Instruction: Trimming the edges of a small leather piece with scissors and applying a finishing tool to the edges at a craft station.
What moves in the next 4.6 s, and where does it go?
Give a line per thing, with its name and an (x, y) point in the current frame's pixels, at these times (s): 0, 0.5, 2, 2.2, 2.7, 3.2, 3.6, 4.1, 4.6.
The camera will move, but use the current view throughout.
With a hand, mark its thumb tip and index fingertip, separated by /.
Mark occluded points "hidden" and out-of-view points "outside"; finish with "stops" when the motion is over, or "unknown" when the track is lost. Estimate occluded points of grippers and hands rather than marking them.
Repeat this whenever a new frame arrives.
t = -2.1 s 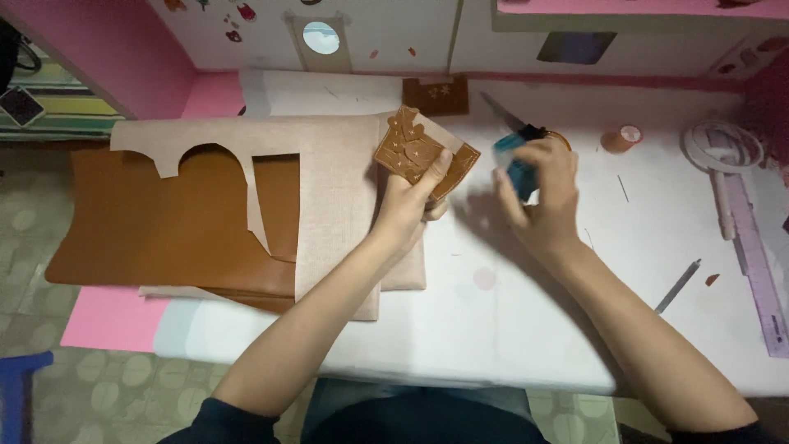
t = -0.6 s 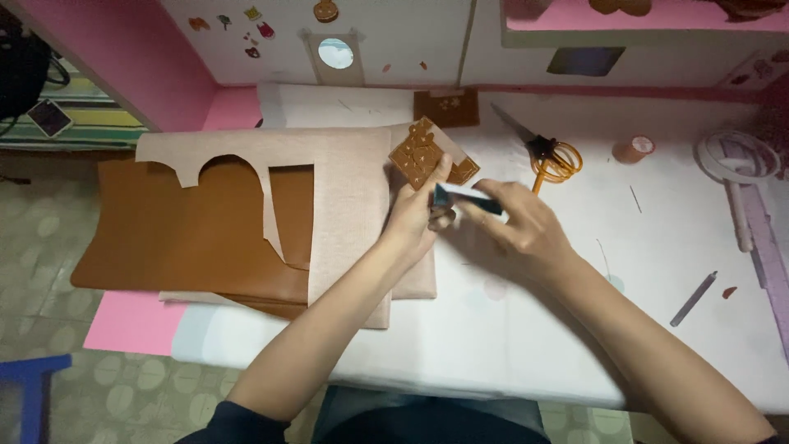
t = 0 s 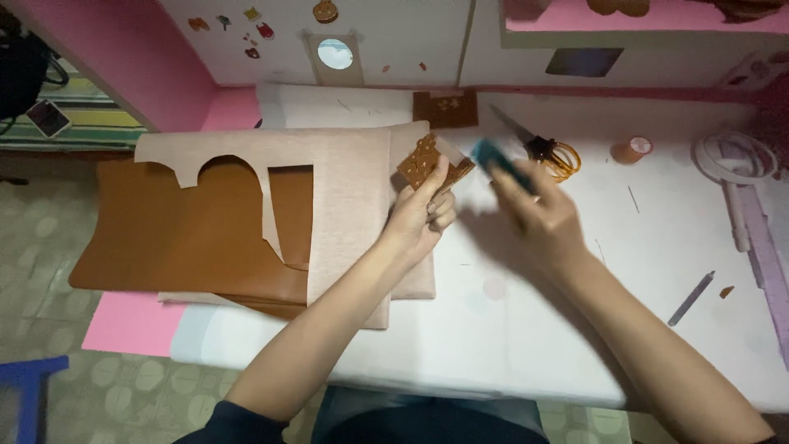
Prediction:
blue sandpaper strip: (501, 165) (461, 200) (512, 147) (454, 205) (448, 208) (484, 174) (480, 175) (501, 150) (462, 188)
right hand: (488, 192)/(479, 178) (465, 220)/(456, 206) (507, 181)/(499, 165) (467, 216)/(453, 206) (475, 223)/(465, 215) (496, 203)/(488, 192) (490, 198)/(478, 187) (489, 200)/(495, 180) (478, 216)/(473, 204)

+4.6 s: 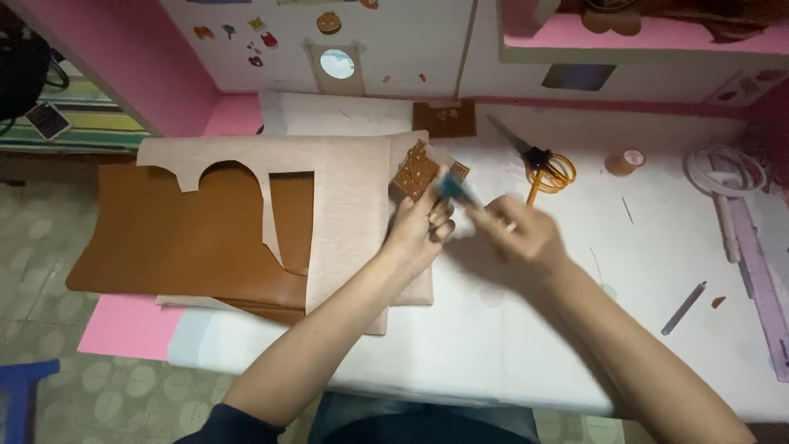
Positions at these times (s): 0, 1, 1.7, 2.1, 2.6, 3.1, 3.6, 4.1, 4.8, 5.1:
brown floral leather card holder: (427, 174) (425, 174) (426, 175) (426, 173) (426, 172) (426, 172) (432, 175) (429, 172) (429, 172) (431, 148)
blue sandpaper strip: (461, 194) (463, 189) (448, 208) (450, 205) (469, 194) (470, 189) (438, 229) (456, 202) (501, 189) (490, 198)
orange-handled scissors: (534, 157) (534, 157) (534, 157) (534, 157) (534, 157) (534, 157) (534, 157) (534, 157) (534, 157) (542, 130)
left hand: (451, 167)/(436, 195) (451, 166)/(436, 198) (452, 170)/(435, 193) (451, 170)/(436, 197) (454, 162)/(447, 194) (452, 171)/(447, 203) (448, 171)/(466, 185) (452, 168)/(452, 194) (446, 171)/(449, 184) (462, 158)/(454, 175)
right hand: (476, 222)/(471, 209) (485, 214)/(478, 212) (475, 227)/(464, 221) (473, 229)/(469, 222) (484, 224)/(479, 212) (475, 234)/(461, 209) (454, 245)/(442, 222) (463, 234)/(444, 200) (495, 213)/(500, 164) (548, 155)/(555, 146)

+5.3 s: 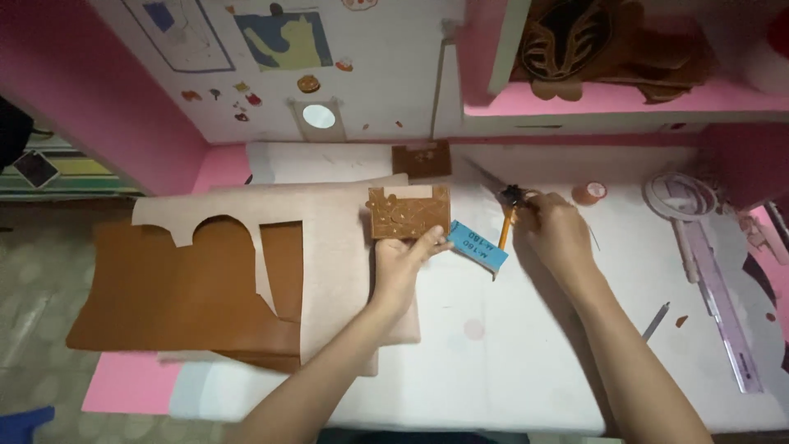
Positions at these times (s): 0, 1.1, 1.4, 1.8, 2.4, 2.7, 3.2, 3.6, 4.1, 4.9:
brown floral leather card holder: (409, 213) (387, 224) (388, 224) (388, 222) (388, 222) (388, 221) (388, 222) (390, 222) (398, 226) (395, 226)
orange-handled scissors: (512, 195) (448, 268) (452, 268) stops
left hand: (442, 225)/(437, 233) (417, 224)/(418, 229) (417, 223)/(413, 235) (419, 222)/(407, 239) (419, 221)/(409, 239) (420, 222)/(411, 238) (420, 223)/(411, 240) (420, 222)/(411, 239) (432, 228)/(425, 244) (431, 226)/(419, 245)
right hand: (521, 215)/(528, 207) (436, 290)/(454, 298) (439, 291)/(457, 300) (443, 288)/(460, 296) (443, 288)/(459, 297) (443, 288)/(460, 295) (443, 287)/(461, 295) (439, 290)/(457, 299) (445, 285)/(459, 293) (444, 283)/(460, 293)

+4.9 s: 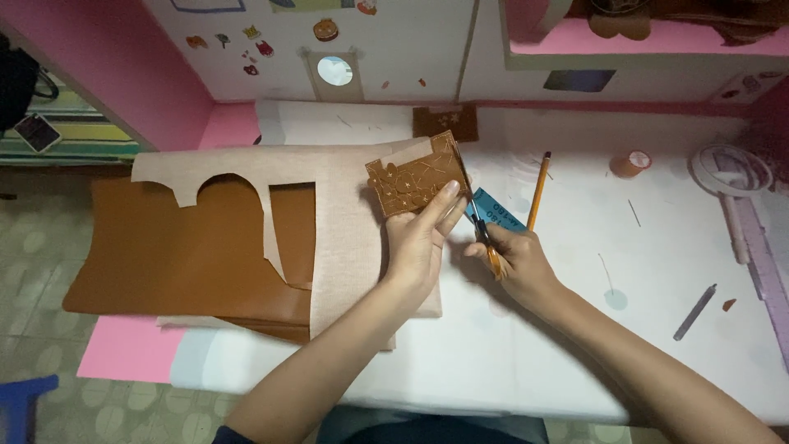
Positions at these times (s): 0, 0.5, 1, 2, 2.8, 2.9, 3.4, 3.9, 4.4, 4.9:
brown floral leather card holder: (415, 176) (425, 180) (424, 179) (422, 180) (466, 187) (478, 183) (469, 238) (444, 220) stops
orange-handled scissors: (480, 224) (483, 221) (482, 222) (482, 220) (549, 194) (557, 189) (514, 215) (506, 218) stops
left hand: (460, 174)/(442, 199) (470, 184)/(457, 200) (466, 179)/(454, 202) (467, 183)/(455, 207) (503, 208)/(488, 195) (462, 186)/(472, 175) (480, 236)/(480, 216) (462, 202)/(463, 184) (452, 201)/(457, 192) (453, 200)/(456, 196)
right hand: (465, 245)/(482, 256) (467, 242)/(482, 253) (466, 245)/(482, 254) (464, 243)/(482, 252) (495, 206)/(505, 202) (506, 205)/(516, 205) (487, 244)/(498, 240) (509, 247)/(531, 235) (511, 243)/(533, 241) (515, 235)/(536, 238)

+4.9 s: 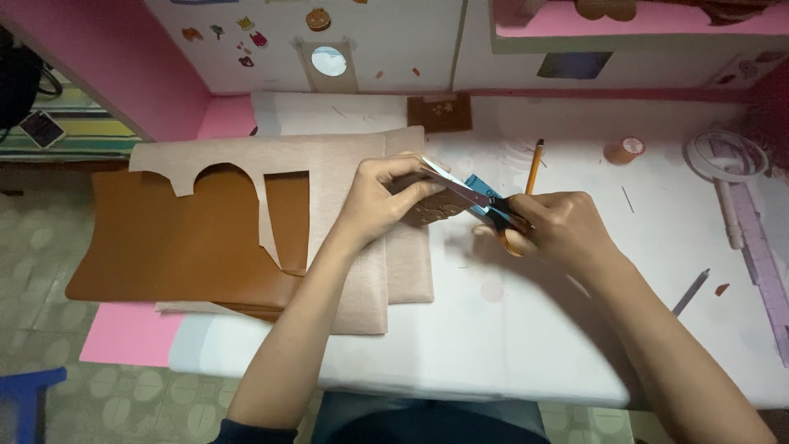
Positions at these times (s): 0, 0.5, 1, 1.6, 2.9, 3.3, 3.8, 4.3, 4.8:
brown floral leather card holder: (434, 201) (437, 204) (437, 203) (436, 201) (436, 204) (437, 205) (417, 183) (434, 197) (434, 197)
orange-handled scissors: (497, 207) (497, 210) (496, 212) (495, 214) (494, 215) (495, 217) (528, 190) (509, 207) (509, 207)
left hand: (442, 186)/(444, 183) (445, 186)/(447, 187) (440, 182)/(441, 188) (438, 181)/(440, 187) (438, 182)/(438, 192) (440, 184)/(439, 193) (431, 154)/(423, 144) (444, 187)/(445, 172) (448, 193)/(449, 181)

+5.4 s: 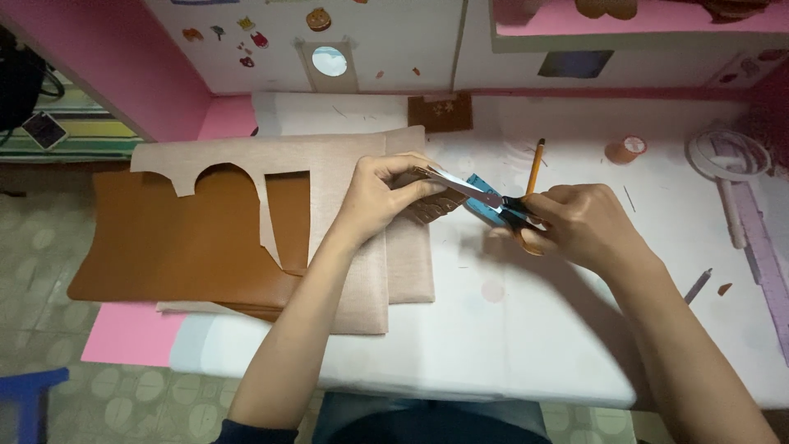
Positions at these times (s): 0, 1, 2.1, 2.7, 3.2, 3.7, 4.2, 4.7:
brown floral leather card holder: (433, 200) (433, 198) (439, 193) (455, 187) (460, 183) (435, 177) (430, 166) (424, 178)
orange-handled scissors: (509, 207) (509, 211) (521, 174) (514, 179) (524, 177) (547, 167) (529, 165) (564, 163)
left hand: (444, 191)/(446, 179) (442, 194)/(444, 181) (437, 172)/(431, 143) (484, 212)/(475, 207) (486, 227)/(481, 216) (463, 177)/(453, 161) (430, 159)/(426, 171) (423, 152)/(424, 150)
right hand: (518, 226)/(544, 225) (529, 220)/(546, 227) (491, 197)/(499, 198) (487, 206)/(495, 216) (492, 201)/(499, 205) (523, 190)/(514, 203) (516, 188)/(519, 192) (579, 181)/(581, 178)

